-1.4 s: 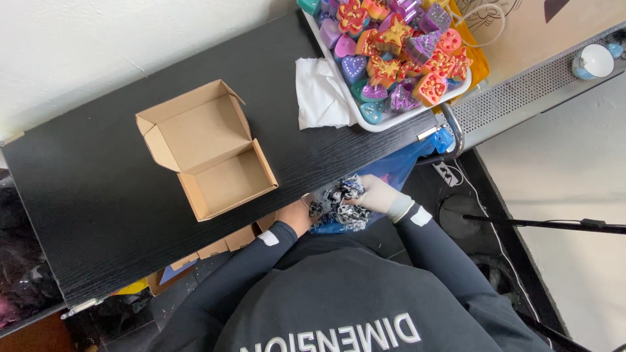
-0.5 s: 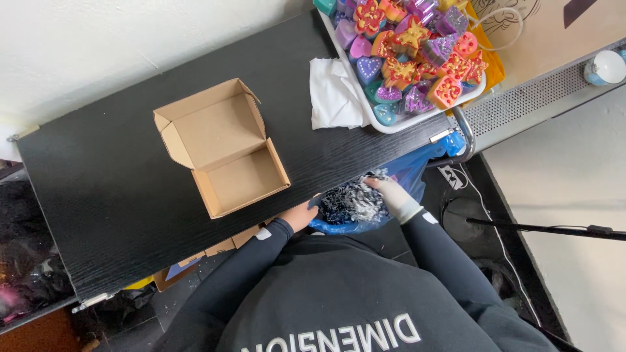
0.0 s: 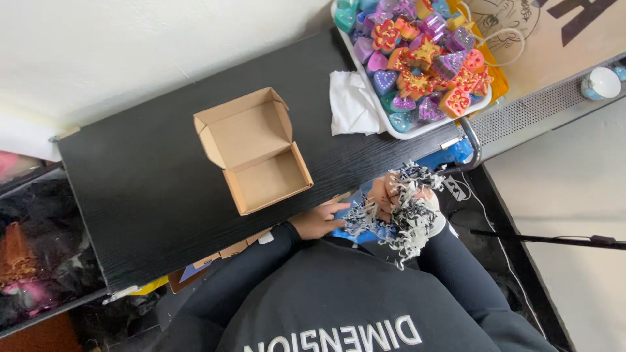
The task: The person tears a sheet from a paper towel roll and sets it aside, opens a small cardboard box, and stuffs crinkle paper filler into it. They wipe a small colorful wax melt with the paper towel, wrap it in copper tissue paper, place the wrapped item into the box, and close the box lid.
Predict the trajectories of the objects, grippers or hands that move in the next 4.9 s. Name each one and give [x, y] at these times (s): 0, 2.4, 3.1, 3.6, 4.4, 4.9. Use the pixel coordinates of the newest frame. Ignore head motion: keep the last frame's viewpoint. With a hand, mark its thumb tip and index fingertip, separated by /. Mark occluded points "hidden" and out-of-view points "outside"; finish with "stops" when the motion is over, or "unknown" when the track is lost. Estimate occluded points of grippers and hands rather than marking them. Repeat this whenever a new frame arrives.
bunch of black and white crinkle paper: [406, 210] [235, 227] [242, 213] [242, 198] [250, 188] [273, 188]
left hand: [345, 221]/[350, 204] [207, 185]/[241, 156] [212, 189]/[247, 156] [216, 187]/[249, 155] [234, 178]/[247, 171] [290, 203]/[284, 157]
right hand: [410, 189]/[393, 200] [248, 229]/[220, 199] [255, 237]/[227, 217] [241, 202]/[225, 177] [267, 223]/[263, 167] [300, 206]/[300, 189]

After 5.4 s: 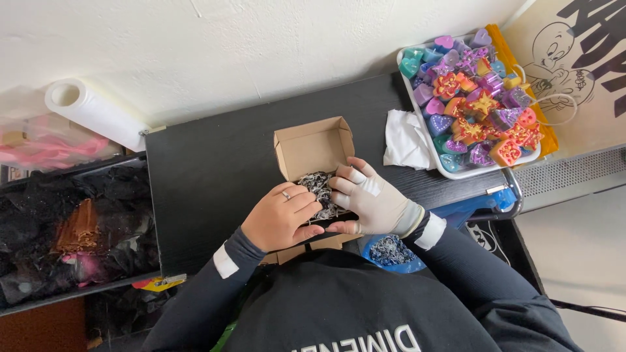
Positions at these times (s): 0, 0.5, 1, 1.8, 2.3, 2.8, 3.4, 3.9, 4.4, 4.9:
bunch of black and white crinkle paper: [319, 194] [322, 194] [321, 196] [320, 197] [319, 197] [322, 195] [325, 195] [326, 198] [307, 206] [309, 199]
left hand: [324, 228]/[318, 207] [318, 229]/[310, 208] [318, 227]/[307, 207] [316, 225]/[300, 217] [318, 226]/[311, 214] [316, 230]/[311, 208] [317, 227]/[310, 209] [324, 227]/[321, 207] [319, 220]/[302, 191] [325, 220]/[305, 187]
right hand: [332, 233]/[333, 198] [346, 229]/[344, 193] [339, 224]/[341, 192] [336, 235]/[338, 208] [332, 230]/[329, 203] [341, 224]/[338, 198] [353, 218]/[353, 199] [343, 226]/[346, 207] [309, 226]/[302, 183] [310, 231]/[307, 168]

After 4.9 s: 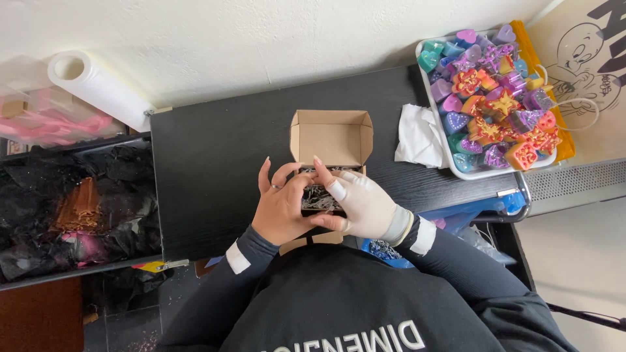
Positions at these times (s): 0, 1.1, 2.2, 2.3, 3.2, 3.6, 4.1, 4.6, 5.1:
small cardboard box: [331, 160] [329, 159] [322, 145] stops
bunch of black and white crinkle paper: [318, 194] [327, 183] [327, 169] stops
white paper towel sheet: [421, 137] [421, 137] [416, 142] [408, 150] [473, 216] [497, 202] [485, 216] [362, 249] [368, 180]
square red-orange wax melt: [521, 155] [521, 155] [521, 155] [521, 155] [521, 155] [523, 158] [501, 168] [330, 216] [325, 223]
left hand: [331, 215]/[312, 180] [328, 209]/[315, 205] [348, 201]/[346, 175] [349, 200]/[347, 174] [340, 189]/[339, 176] [344, 200]/[344, 190] [344, 203]/[341, 195] [313, 214]/[332, 192] [307, 218]/[316, 188]
right hand: [316, 226]/[318, 161] [335, 205]/[345, 171] [394, 175]/[402, 147] [396, 181]/[398, 153] [485, 182]/[487, 176] [508, 166]/[546, 159] [487, 183]/[509, 166] [340, 238]/[337, 191] [374, 195]/[368, 169]

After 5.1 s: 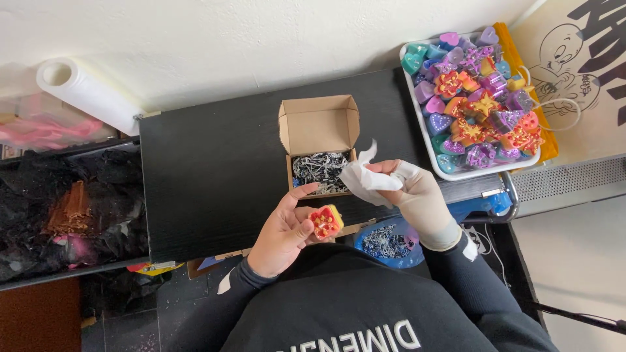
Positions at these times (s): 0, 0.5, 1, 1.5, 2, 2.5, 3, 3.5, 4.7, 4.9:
white paper towel sheet: [367, 179] [333, 207] [331, 217] [325, 248] [330, 208] [339, 230] [345, 221] [453, 200] hidden hidden
square red-orange wax melt: [326, 222] [318, 212] [315, 207] [291, 202] [332, 227] [338, 235] [320, 234] [267, 199] stops
yellow wax melt with red sprinkled top: [516, 139] [516, 139] [516, 139] [516, 139] [516, 139] [516, 139] [516, 139] [516, 139] [492, 134] [488, 134]
left hand: [308, 218]/[316, 188] [319, 221]/[310, 180] [318, 223]/[317, 191] [304, 215]/[288, 186] [341, 243]/[330, 205] [334, 262]/[332, 215] [333, 249]/[316, 218] [279, 207]/[255, 190] stops
right hand: [373, 195]/[367, 169] [342, 209]/[327, 197] [347, 207]/[322, 201] [333, 231]/[320, 234] [350, 231]/[319, 205] [354, 234]/[324, 228] [340, 229]/[335, 239] [449, 176]/[447, 180] [491, 141]/[492, 134] [490, 142]/[493, 135]

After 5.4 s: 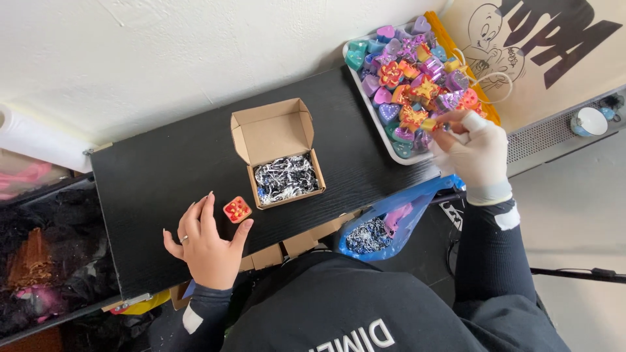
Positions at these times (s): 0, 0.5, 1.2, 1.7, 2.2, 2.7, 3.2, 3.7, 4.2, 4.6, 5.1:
white paper towel sheet: [440, 153] [388, 175] [309, 208] [279, 230] [297, 250] [292, 243] [316, 226] [301, 257] [314, 249] [312, 250] [295, 219]
yellow wax melt with red sprinkled top: [430, 124] [306, 253] [285, 249] [277, 245] [284, 262] [274, 251] [277, 255] [294, 242] [296, 230] [284, 231] [276, 230]
left hand: [247, 219]/[214, 201] [284, 251]/[283, 221] [293, 257]/[288, 230] [283, 248]/[256, 218] [295, 259]/[282, 234] [288, 254]/[278, 236] [288, 256]/[274, 233] [296, 249]/[284, 231] [301, 258]/[291, 232] [292, 243]/[282, 231] [284, 244]/[275, 235]
right hand: [433, 136]/[437, 124] [320, 253]/[312, 248] [317, 197]/[306, 184] [291, 258]/[275, 233] [297, 266]/[293, 251] [290, 251]/[286, 245] [318, 214]/[310, 212] [313, 244]/[288, 237] [309, 224]/[292, 220] [299, 226]/[300, 234] [298, 229]/[287, 215]

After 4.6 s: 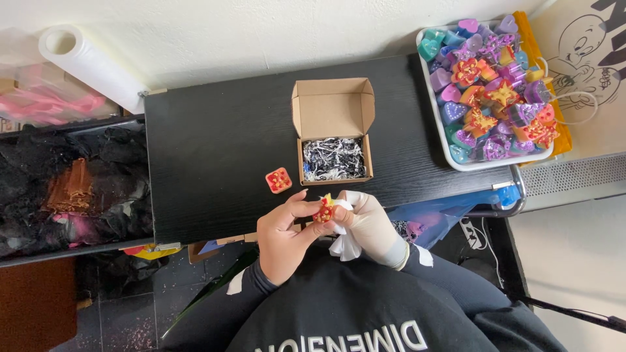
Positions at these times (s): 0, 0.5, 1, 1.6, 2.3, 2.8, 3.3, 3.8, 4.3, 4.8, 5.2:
white paper towel sheet: [345, 235] [343, 200] [352, 226] [342, 232] [364, 243] [348, 242] [349, 248] [352, 249] [350, 239] [345, 254] [343, 258]
yellow wax melt with red sprinkled top: [325, 209] [316, 207] [316, 215] [328, 222] [327, 228] [325, 230] [325, 231] [323, 227] [329, 220] stops
left hand: [328, 223]/[321, 209] [319, 223]/[311, 212] [311, 232]/[308, 217] [322, 233]/[321, 215] [320, 237]/[326, 219] [317, 236]/[326, 218] [322, 239]/[325, 222] [326, 238]/[325, 219] [332, 232]/[330, 222] stops
right hand: [337, 208]/[335, 216] [341, 211]/[337, 194] [365, 235]/[345, 223] [361, 217]/[334, 205] [363, 207]/[355, 214] [359, 225]/[342, 218] [341, 235]/[343, 227] [346, 216]/[349, 222] [364, 225]/[357, 218] [348, 230]/[345, 224] [348, 229]/[350, 223]

